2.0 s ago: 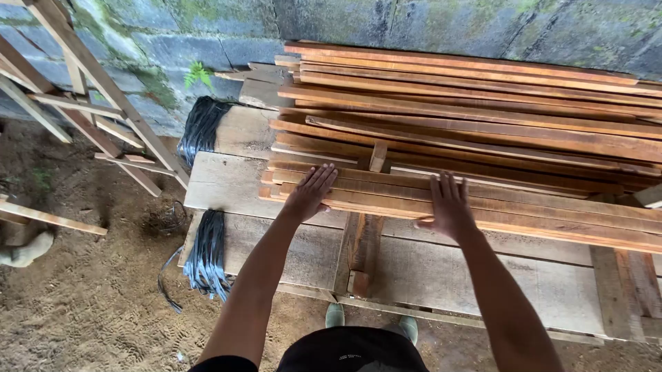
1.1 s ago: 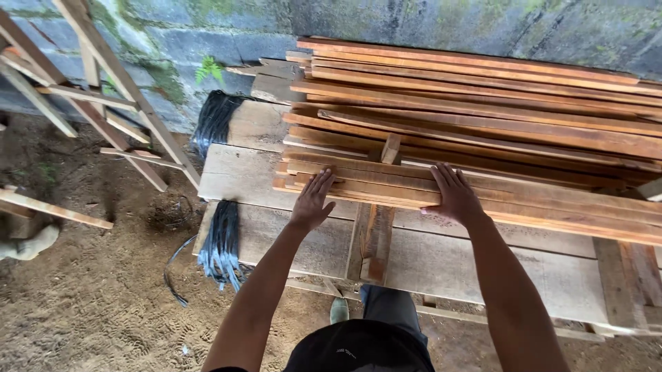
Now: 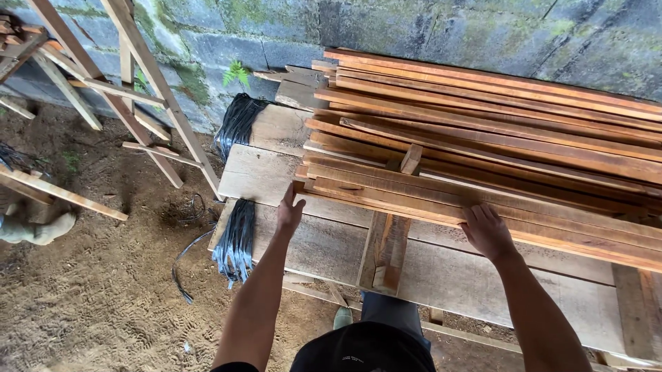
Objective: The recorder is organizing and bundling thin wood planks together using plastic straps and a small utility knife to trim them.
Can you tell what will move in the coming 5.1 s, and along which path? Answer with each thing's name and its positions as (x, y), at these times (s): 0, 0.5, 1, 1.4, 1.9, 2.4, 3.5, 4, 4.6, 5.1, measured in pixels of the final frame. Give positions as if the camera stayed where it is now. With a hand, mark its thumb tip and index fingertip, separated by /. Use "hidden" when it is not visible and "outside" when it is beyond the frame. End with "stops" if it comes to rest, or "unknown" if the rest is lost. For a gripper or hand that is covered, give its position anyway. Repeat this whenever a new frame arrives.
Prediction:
stack of thin wood planks: (499, 215) (499, 217) (504, 218) (504, 218) (504, 218) (504, 218) (508, 219) (509, 224) (511, 221) (512, 219)
left hand: (305, 201)/(293, 183) (309, 206)/(301, 185) (307, 204)/(303, 186) (307, 193)/(304, 180) (307, 194)/(304, 182) (308, 196)/(307, 180) (305, 195)/(306, 176) (312, 173)/(306, 173) (301, 175)/(302, 170) (303, 172)/(304, 167)
right hand: (463, 224)/(465, 212) (460, 225)/(461, 213) (461, 226)/(461, 215) (458, 223)/(461, 213) (457, 223)/(457, 214) (452, 220)/(453, 214) (448, 224)/(453, 213) (449, 216)/(456, 202) (453, 215)/(459, 201) (440, 213)/(446, 198)

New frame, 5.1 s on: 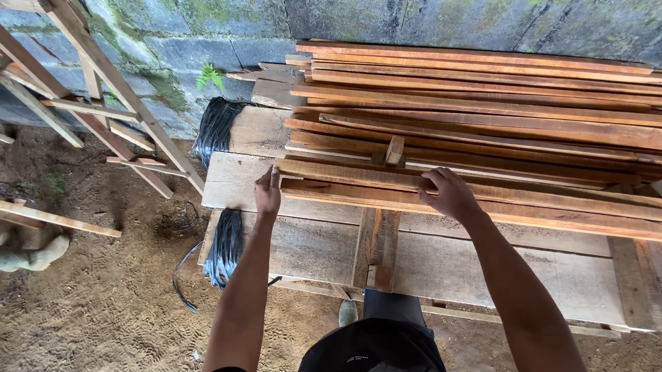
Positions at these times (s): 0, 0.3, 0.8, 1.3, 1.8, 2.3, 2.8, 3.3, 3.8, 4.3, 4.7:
stack of thin wood planks: (489, 192) (491, 189) (495, 187) (493, 183) (488, 179) (484, 181) stops
stack of thin wood planks: (491, 183) (491, 183) (491, 183) (483, 173) stops
left hand: (277, 169)/(278, 163) (274, 167)/(277, 162) (292, 172)/(290, 177) (298, 169)/(292, 170) (284, 170)/(277, 169) (269, 166)/(274, 164) (273, 174)/(280, 165) (273, 177)/(280, 171) (273, 178)/(280, 172) (272, 175)/(279, 171) (270, 174)/(274, 167)
right hand: (420, 194)/(424, 178) (422, 192)/(426, 174) (453, 196)/(457, 177) (462, 192)/(464, 174) (452, 189)/(455, 171) (436, 189)/(439, 170) (422, 186)/(425, 169) (422, 187)/(425, 171) (421, 189)/(423, 172) (418, 189)/(422, 172) (415, 188)/(418, 169)

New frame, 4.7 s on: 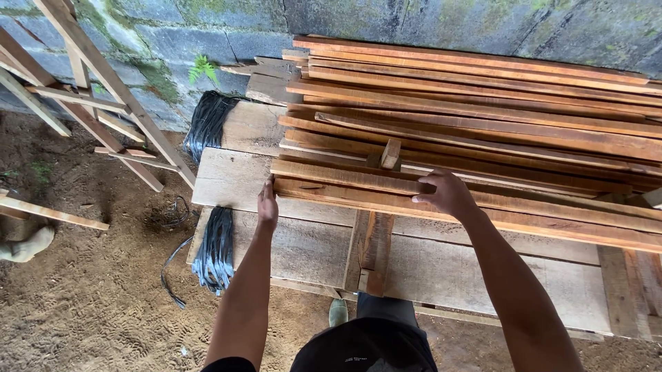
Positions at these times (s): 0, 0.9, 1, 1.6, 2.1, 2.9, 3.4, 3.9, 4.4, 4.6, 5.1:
left hand: (267, 182)/(271, 174) (269, 184)/(276, 178) (269, 189)/(274, 183) (271, 176)/(277, 172) (263, 166)/(273, 161) (274, 162)/(281, 160) (273, 162)/(283, 158) (275, 169)/(277, 156) (346, 208)/(340, 163) (330, 207)/(339, 165) (332, 203)/(341, 165)
right hand: (415, 202)/(419, 182) (420, 201)/(418, 185) (421, 199)/(418, 188) (420, 202)/(422, 189) (429, 187)/(439, 180) (431, 186)/(439, 183) (433, 186)/(435, 180) (430, 188)/(431, 178) (413, 221)/(426, 174) stops

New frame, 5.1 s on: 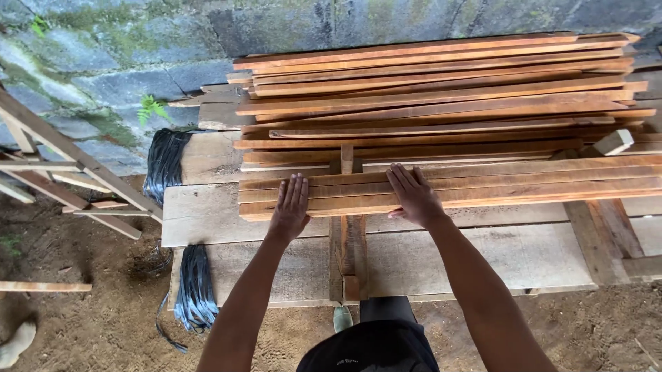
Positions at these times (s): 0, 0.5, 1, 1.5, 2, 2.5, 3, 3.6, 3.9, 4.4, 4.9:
stack of thin wood planks with a dark knot: (460, 194) (460, 194) (460, 194) (460, 194) (460, 194) (460, 194) (463, 202) (469, 201) (471, 203) (470, 213) (472, 232)
left hand: (306, 218)/(305, 181) (371, 213)/(383, 178) (372, 215)/(380, 175) (415, 216)/(413, 169) (421, 220)/(419, 174) (414, 225)/(429, 180) (403, 214)/(429, 185) (418, 195)/(440, 183) (413, 198)/(438, 184) (404, 213)/(437, 194) (414, 231)/(440, 215)
right hand: (390, 216)/(388, 172) (394, 214)/(391, 168) (476, 207)/(477, 167) (499, 209)/(498, 165) (556, 210)/(554, 164) (555, 209)/(554, 163) (562, 206)/(555, 172) (565, 203)/(560, 170) (567, 207)/(562, 173) (569, 215)/(566, 181) (577, 233)/(573, 202)

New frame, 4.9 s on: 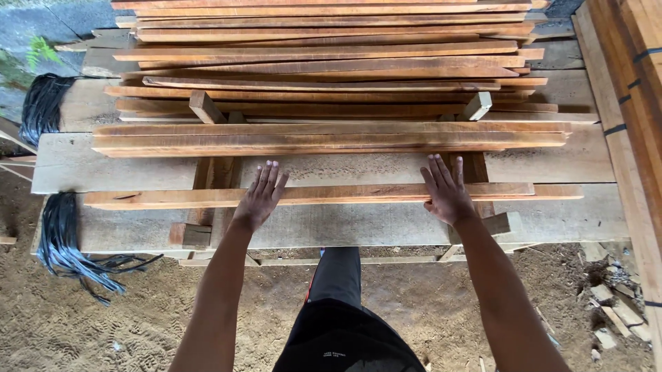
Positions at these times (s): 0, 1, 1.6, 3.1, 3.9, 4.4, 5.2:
stack of thin wood planks with a dark knot: (336, 194) (340, 205) (345, 208) (339, 204) stops
stack of thin wood planks: (333, 142) (333, 142) (333, 142) (333, 142) (340, 130) (339, 131) (339, 151)
left hand: (269, 189)/(286, 172) (271, 213)/(279, 196) (304, 217)/(304, 212) (256, 204)/(259, 196) (275, 134)/(273, 146) (275, 135)/(274, 147) (271, 148)/(269, 160)
right hand: (432, 200)/(424, 169) (424, 216)/(422, 196) (401, 216)/(402, 210) (412, 189)/(428, 206) (426, 124)/(426, 142) (428, 125)/(427, 140) (428, 142)/(426, 153)

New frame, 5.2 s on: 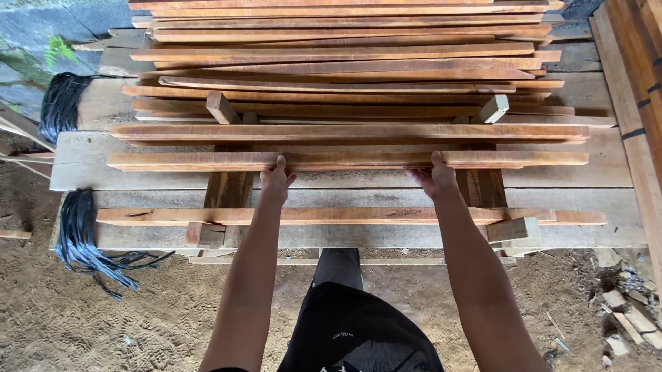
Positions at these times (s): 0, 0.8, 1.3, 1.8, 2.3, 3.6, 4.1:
stack of thin wood planks: (349, 159) (340, 159) (340, 158) (341, 163) (339, 186) (346, 197) (343, 196)
left hand: (280, 155)/(277, 165) (275, 143)/(266, 154) (283, 149)/(269, 153) (283, 155)/(267, 158) (277, 180)/(261, 181) (333, 224)/(332, 195) (268, 226)/(261, 196)
right hand: (437, 150)/(434, 160) (420, 140)/(428, 156) (401, 153)/(419, 151) (401, 158)/(421, 159) (407, 189)/(423, 185) (360, 230)/(356, 197) (433, 225)/(434, 200)

